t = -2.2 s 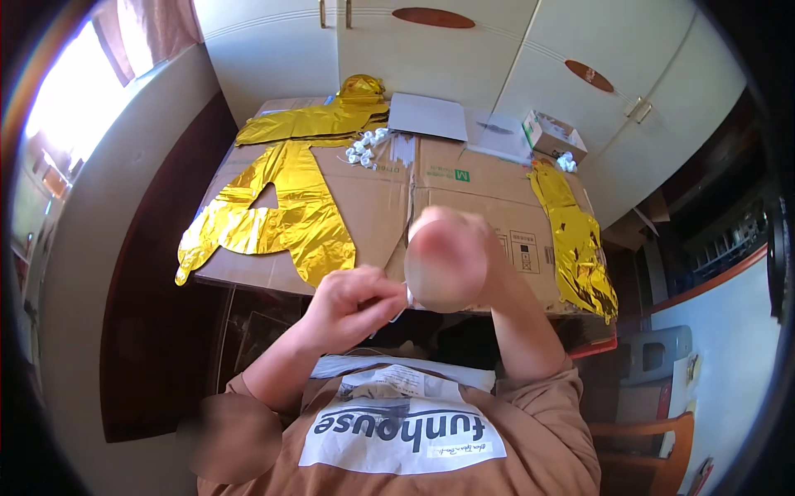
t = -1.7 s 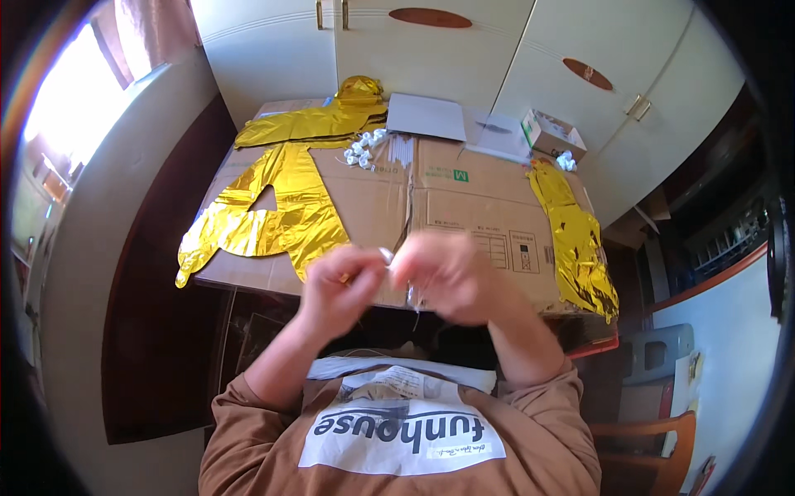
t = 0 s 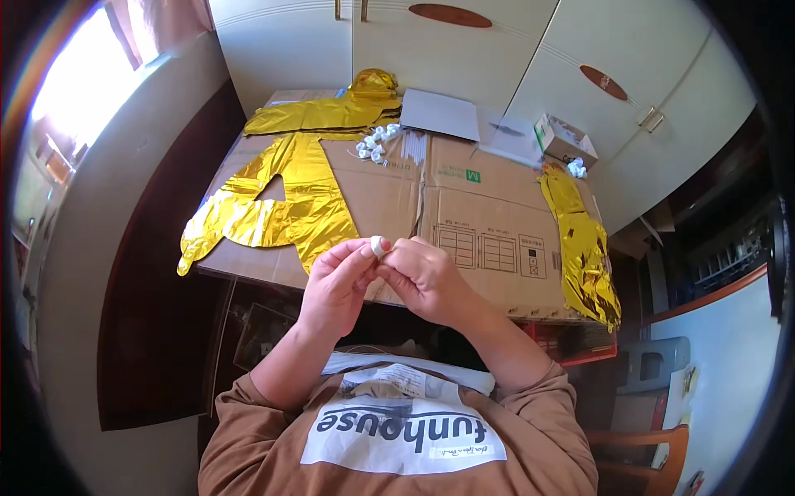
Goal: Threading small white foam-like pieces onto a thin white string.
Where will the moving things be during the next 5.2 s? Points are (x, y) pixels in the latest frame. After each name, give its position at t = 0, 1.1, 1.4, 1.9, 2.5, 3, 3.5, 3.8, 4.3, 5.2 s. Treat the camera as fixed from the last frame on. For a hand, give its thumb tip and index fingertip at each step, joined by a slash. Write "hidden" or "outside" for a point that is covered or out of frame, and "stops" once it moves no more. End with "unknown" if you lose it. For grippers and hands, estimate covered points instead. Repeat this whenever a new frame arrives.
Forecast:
white ribbon coil: (378, 247) (399, 306) (389, 302) (361, 181) (355, 167) stops
white ribbon coil: hidden hidden hidden hidden hidden hidden hidden (381, 355) (369, 339) (358, 311)
left hand: (365, 245)/(380, 240) (382, 308)/(400, 307) (374, 288)/(394, 294) (324, 272)/(336, 257) (323, 286)/(333, 269) (336, 287)/(346, 276) (360, 346)/(357, 340) (357, 353)/(357, 350) (358, 341)/(357, 335) (302, 264)/(321, 261)
right hand: (378, 271)/(390, 267) (412, 314)/(411, 302) (401, 309)/(406, 303) (367, 181)/(369, 178) (381, 153)/(378, 144) (371, 174)/(370, 169) (404, 355)/(407, 350) (406, 356)/(405, 353) (381, 338)/(382, 336) (376, 349)/(382, 350)

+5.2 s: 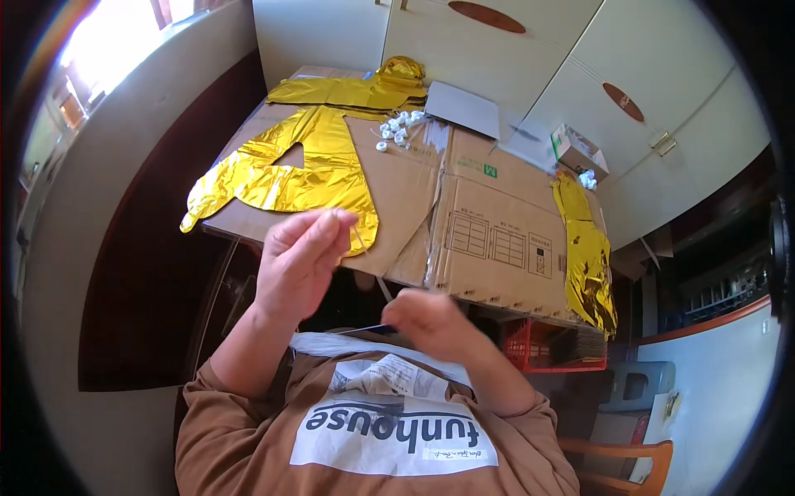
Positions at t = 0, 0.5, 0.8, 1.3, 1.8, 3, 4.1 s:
white ribbon coil: (376, 278) (410, 282) (412, 281) (404, 253) (401, 253) (418, 307) (415, 286)
left hand: (327, 220)/(348, 220) (387, 293)/(396, 288) (389, 296)/(405, 293) (394, 261)/(383, 267) (397, 261)/(398, 265) (407, 312)/(407, 315) (402, 306)/(409, 299)
right hand: (388, 323)/(393, 324) (421, 300)/(425, 298) (419, 268)/(423, 269) (415, 263)/(418, 265) (408, 296)/(415, 295) (434, 251)/(440, 249) (427, 252)/(435, 254)

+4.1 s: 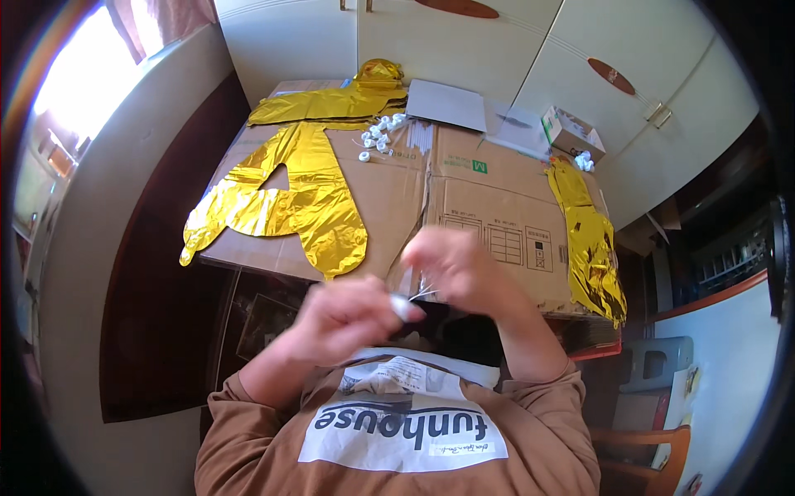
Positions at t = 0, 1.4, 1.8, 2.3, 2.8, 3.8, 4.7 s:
white ribbon coil: (400, 306) (383, 245) (406, 275) (400, 279) (395, 328) (334, 242) (357, 138)
left hand: (389, 326)/(395, 320) (374, 250)/(391, 242) (388, 281)/(409, 279) (387, 296)/(404, 290) (378, 321)/(400, 336) (349, 262)/(359, 267) (298, 256)/(309, 245)
right hand: (409, 272)/(419, 272) (388, 281)/(399, 274) (410, 265)/(415, 279) (411, 293)/(432, 284) (408, 346)/(415, 326) (359, 272)/(364, 262) (359, 138)/(367, 135)

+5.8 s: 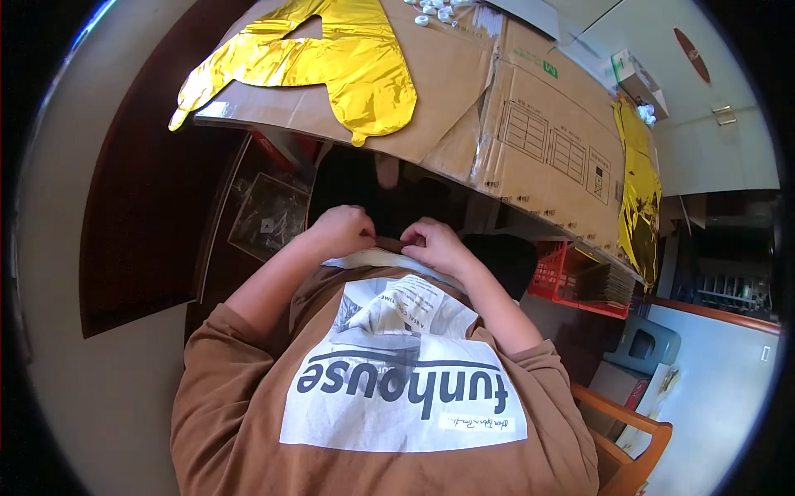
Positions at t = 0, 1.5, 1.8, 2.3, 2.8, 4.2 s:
white ribbon coil: hidden (415, 224) (436, 179) (441, 200) (453, 228) (414, 57)
left hand: (371, 243)/(372, 237) (384, 250)/(388, 252) (397, 146)/(407, 140) (409, 240)/(432, 247) (432, 250)/(437, 258) (404, 73)/(421, 70)
right hand: (405, 249)/(407, 242) (442, 196)/(439, 198) (461, 250)/(465, 243) (469, 188)/(470, 185) (483, 169)/(491, 171) (441, 239)/(455, 232)

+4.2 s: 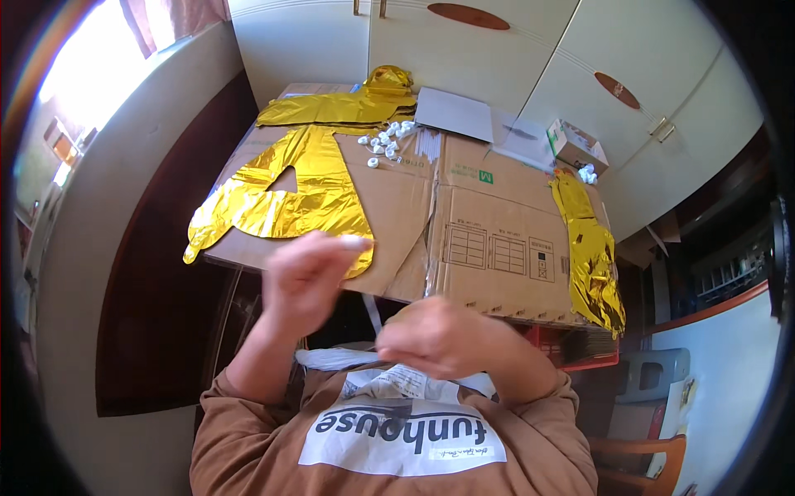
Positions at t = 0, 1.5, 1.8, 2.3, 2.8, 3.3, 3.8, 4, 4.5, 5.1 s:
white ribbon coil: (353, 243) (402, 289) (375, 248) (392, 256) (410, 254) (405, 257) (417, 287) (416, 302) (394, 294) (359, 154)
left hand: (348, 255)/(359, 251) (394, 285)/(402, 281) (371, 254)/(389, 252) (391, 265)/(411, 267) (408, 268)/(417, 260) (394, 264)/(411, 256) (403, 298)/(416, 298) (397, 306)/(413, 310) (392, 294)/(398, 301) (312, 244)/(323, 236)
right hand: (387, 359)/(397, 352) (415, 301)/(422, 299) (401, 327)/(413, 319) (412, 299)/(423, 296) (412, 273)/(429, 273) (416, 278)/(418, 272) (421, 297)/(431, 282) (422, 316)/(424, 298) (402, 301)/(406, 286) (356, 151)/(367, 151)

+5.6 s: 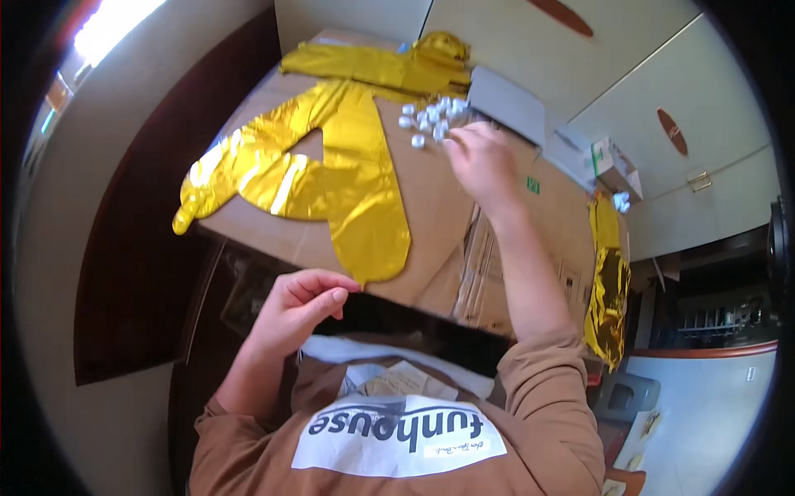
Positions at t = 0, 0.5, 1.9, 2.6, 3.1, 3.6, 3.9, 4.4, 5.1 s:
white ribbon coil: hidden hidden (407, 342) (438, 372) (477, 352) (435, 282) (464, 305) (417, 275) (467, 365)
left hand: (344, 292)/(355, 286) (357, 351)/(356, 345) (400, 347)/(398, 343) (427, 401)/(442, 403) (440, 340)/(450, 337) (423, 299)/(430, 301) (434, 327)/(444, 320) (426, 295)/(438, 286) (462, 384)/(472, 382)
right hand: (451, 142)/(454, 138) (400, 359)/(401, 353) (416, 349)/(405, 345) (454, 360)/(458, 357) (504, 369)/(502, 369) (441, 407)/(440, 405) (457, 398)/(464, 394) (445, 389)/(448, 382) (485, 336)/(492, 331)

